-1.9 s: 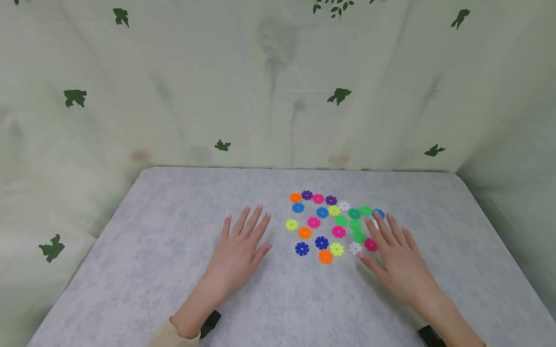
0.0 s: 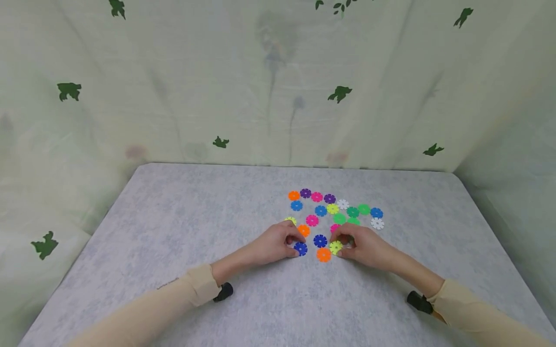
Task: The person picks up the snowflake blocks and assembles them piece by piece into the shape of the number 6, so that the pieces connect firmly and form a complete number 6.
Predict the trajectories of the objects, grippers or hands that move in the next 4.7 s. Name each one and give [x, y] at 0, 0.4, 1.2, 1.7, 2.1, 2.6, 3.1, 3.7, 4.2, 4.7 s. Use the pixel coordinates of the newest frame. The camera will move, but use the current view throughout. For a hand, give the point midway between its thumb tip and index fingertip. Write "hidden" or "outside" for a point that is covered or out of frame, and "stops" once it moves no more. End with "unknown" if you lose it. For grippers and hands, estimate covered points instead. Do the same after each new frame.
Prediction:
dark blue snowflake block: [301, 249] [299, 250] [299, 247] [301, 255] [305, 259] [304, 261] [304, 263] [301, 259] [299, 256] [298, 255]
yellow snowflake block: [336, 248] [337, 251] [328, 251] [323, 250] [317, 254] [315, 255] [314, 259] [310, 251] [307, 246] [305, 245]
right hand: [326, 249] [327, 251] [318, 248] [314, 247] [310, 251] [307, 254] [307, 258] [315, 249] [315, 240] [314, 242]

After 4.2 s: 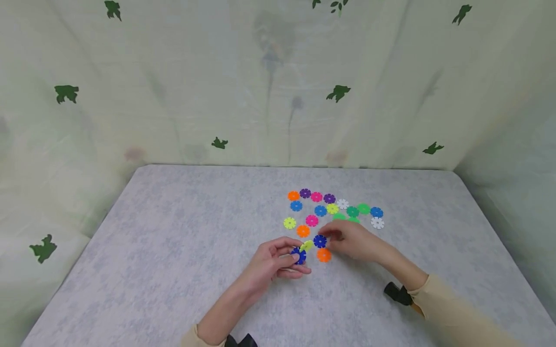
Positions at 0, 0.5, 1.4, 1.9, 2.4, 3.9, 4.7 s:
dark blue snowflake block: [299, 256] [298, 255] [301, 261] [301, 266] [298, 276] [292, 275] [295, 279]
yellow snowflake block: [307, 247] [305, 246] [310, 252] [310, 262] [306, 266] [297, 262] [300, 266]
dark blue snowflake block: [320, 241] [321, 243] [325, 248] [320, 256] [314, 258] [300, 252] [304, 256]
left hand: [294, 250] [292, 250] [297, 255] [300, 264] [303, 258] [290, 247] [295, 252]
right hand: [315, 240] [314, 242] [317, 242] [310, 250] [304, 253] [318, 260] [311, 252]

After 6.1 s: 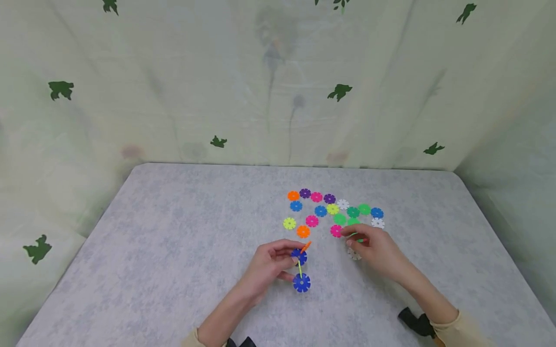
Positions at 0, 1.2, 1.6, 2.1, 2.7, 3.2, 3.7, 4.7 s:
dark blue snowflake block: [301, 282] [306, 282] [308, 285] [307, 290] [303, 294] [312, 301] [313, 304] [324, 284]
yellow snowflake block: [301, 269] [301, 268] [304, 271] [304, 275] [303, 281] [307, 287] [306, 291] [313, 278]
dark blue snowflake block: [299, 256] [299, 256] [301, 259] [303, 263] [304, 268] [304, 274] [301, 279] [303, 272]
orange snowflake block: [306, 247] [305, 246] [308, 249] [311, 253] [313, 260] [309, 264] [304, 266] [298, 260]
pink snowflake block: [337, 230] [339, 235] [338, 242] [327, 247] [321, 254] [315, 253] [308, 255] [295, 249]
left hand: [294, 253] [294, 251] [296, 254] [299, 259] [300, 265] [301, 260] [298, 257] [287, 246]
right hand: [335, 239] [330, 236] [330, 240] [319, 242] [311, 249] [308, 251] [306, 252] [340, 242]

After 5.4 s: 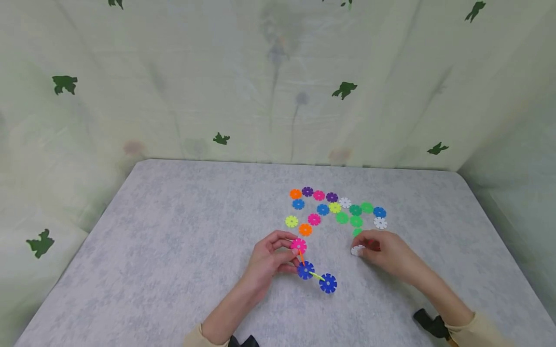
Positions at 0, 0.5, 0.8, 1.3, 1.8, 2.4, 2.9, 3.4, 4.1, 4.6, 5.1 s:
dark blue snowflake block: [328, 283] [332, 288] [334, 291] [335, 302] [333, 314] [342, 310] [341, 296] [342, 287] [340, 282] [340, 290] [340, 294]
yellow snowflake block: [317, 276] [321, 281] [323, 283] [324, 293] [322, 302] [329, 301] [328, 291] [330, 285] [328, 282] [328, 286] [327, 290]
dark blue snowflake block: [306, 270] [310, 274] [311, 276] [312, 284] [312, 292] [316, 294] [315, 287] [317, 283] [316, 281] [315, 284] [314, 285]
orange snowflake block: [301, 257] [306, 262] [307, 264] [310, 271] [310, 277] [312, 280] [309, 275] stops
pink snowflake block: [299, 247] [302, 249] [304, 251] [308, 258] [310, 264] [311, 267] [305, 263] stops
white snowflake block: [358, 251] [341, 244] [332, 241] [320, 249] [317, 254] [314, 256] [307, 251] [303, 248] [300, 247] [303, 247] [307, 248]
pink snowflake block: [374, 244] [374, 244] [374, 244] [374, 244] [374, 244] [374, 244] hidden hidden [375, 246] [351, 237] [326, 239]
left hand: [289, 245] [293, 248] [294, 249] [300, 255] [302, 260] [303, 258] [299, 252] [296, 249] [293, 249] [296, 248] [299, 251]
right hand: [347, 250] [332, 241] [324, 238] [315, 246] [312, 249] [308, 251] [326, 241] [355, 239] [362, 247] [337, 238] [318, 237]

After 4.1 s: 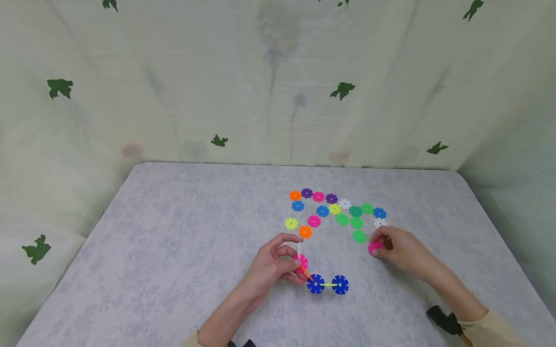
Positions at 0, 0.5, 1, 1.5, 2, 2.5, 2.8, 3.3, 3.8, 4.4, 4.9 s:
dark blue snowflake block: [341, 284] [341, 293] [341, 297] [340, 304] [336, 313] [338, 314] [344, 306] [332, 311] [331, 289] [337, 288] [344, 289]
yellow snowflake block: [328, 284] [328, 289] [327, 293] [327, 298] [324, 307] [326, 308] [334, 304] [321, 309] [322, 290] [327, 290] [333, 291]
dark blue snowflake block: [315, 283] [315, 287] [314, 288] [315, 292] [312, 300] [314, 301] [322, 301] [310, 304] [310, 289] [314, 290] [320, 292]
orange snowflake block: [307, 274] [307, 274] [308, 275] [308, 279] [308, 286] [309, 287] [316, 289] [305, 292] [303, 280] [306, 281] [311, 283]
pink snowflake block: [301, 262] [302, 263] [303, 263] [306, 266] [306, 273] [308, 274] [308, 278] [298, 279] [294, 270] [297, 271] [300, 273]
white snowflake block: [299, 250] [303, 249] [306, 250] [309, 254] [311, 261] [313, 262] [310, 264] [300, 266] [293, 256] [295, 257] [298, 260]
pink snowflake block: [375, 248] [350, 239] [325, 242] [321, 244] [320, 251] [319, 253] [313, 253] [304, 254] [294, 244] stops
left hand: [292, 251] [296, 251] [298, 253] [300, 258] [301, 266] [302, 266] [301, 255] [293, 254] [285, 244] stops
right hand: [362, 249] [337, 239] [318, 239] [313, 240] [310, 248] [308, 248] [304, 249] [303, 248] [330, 235] [352, 234] [350, 239]

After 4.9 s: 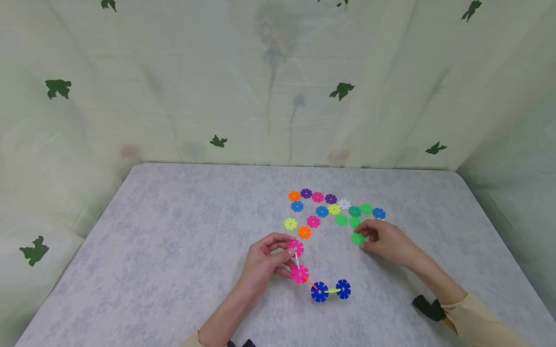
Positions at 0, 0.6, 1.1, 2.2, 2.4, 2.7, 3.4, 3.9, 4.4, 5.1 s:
dark blue snowflake block: [343, 289] [347, 293] [348, 298] [347, 337] [351, 334] [359, 303] [337, 299] [336, 292] [338, 297] [338, 311]
yellow snowflake block: [333, 291] [336, 295] [337, 299] [332, 332] [335, 329] [346, 304] [326, 300] [324, 293] [326, 298] [325, 310]
dark blue snowflake block: [320, 292] [323, 295] [323, 299] [317, 326] [319, 324] [332, 307] [313, 301] [311, 294] [313, 298] [312, 308]
orange snowflake block: [310, 283] [313, 287] [314, 289] [310, 312] [312, 310] [321, 297] [305, 292] [303, 285] [304, 289] [303, 297]
pink snowflake block: [300, 274] [303, 277] [303, 278] [303, 297] [303, 297] [310, 288] [296, 281] [292, 277] [295, 279] [296, 286]
white snowflake block: [297, 260] [300, 262] [301, 264] [304, 282] [304, 281] [305, 273] [293, 268] [290, 263] [293, 266] [296, 272]
pink snowflake block: [295, 249] [298, 251] [300, 253] [307, 270] [308, 270] [304, 261] [294, 255] [290, 251] [293, 254] [297, 261]
green snowflake block: [358, 239] [355, 246] [340, 245] [316, 262] [316, 261] [312, 250] [301, 246] [296, 242] [300, 244] [306, 254]
orange snowflake block: [305, 232] [305, 232] [305, 232] [305, 232] [305, 232] [305, 232] [304, 233] [314, 239] [324, 243] [318, 244]
left hand: [286, 245] [290, 248] [291, 249] [301, 265] [301, 263] [299, 255] [288, 250] [284, 247] [287, 247] [293, 255]
right hand: [350, 239] [346, 244] [328, 241] [308, 258] [308, 257] [309, 242] [296, 233] [306, 237] [314, 240] [310, 240]

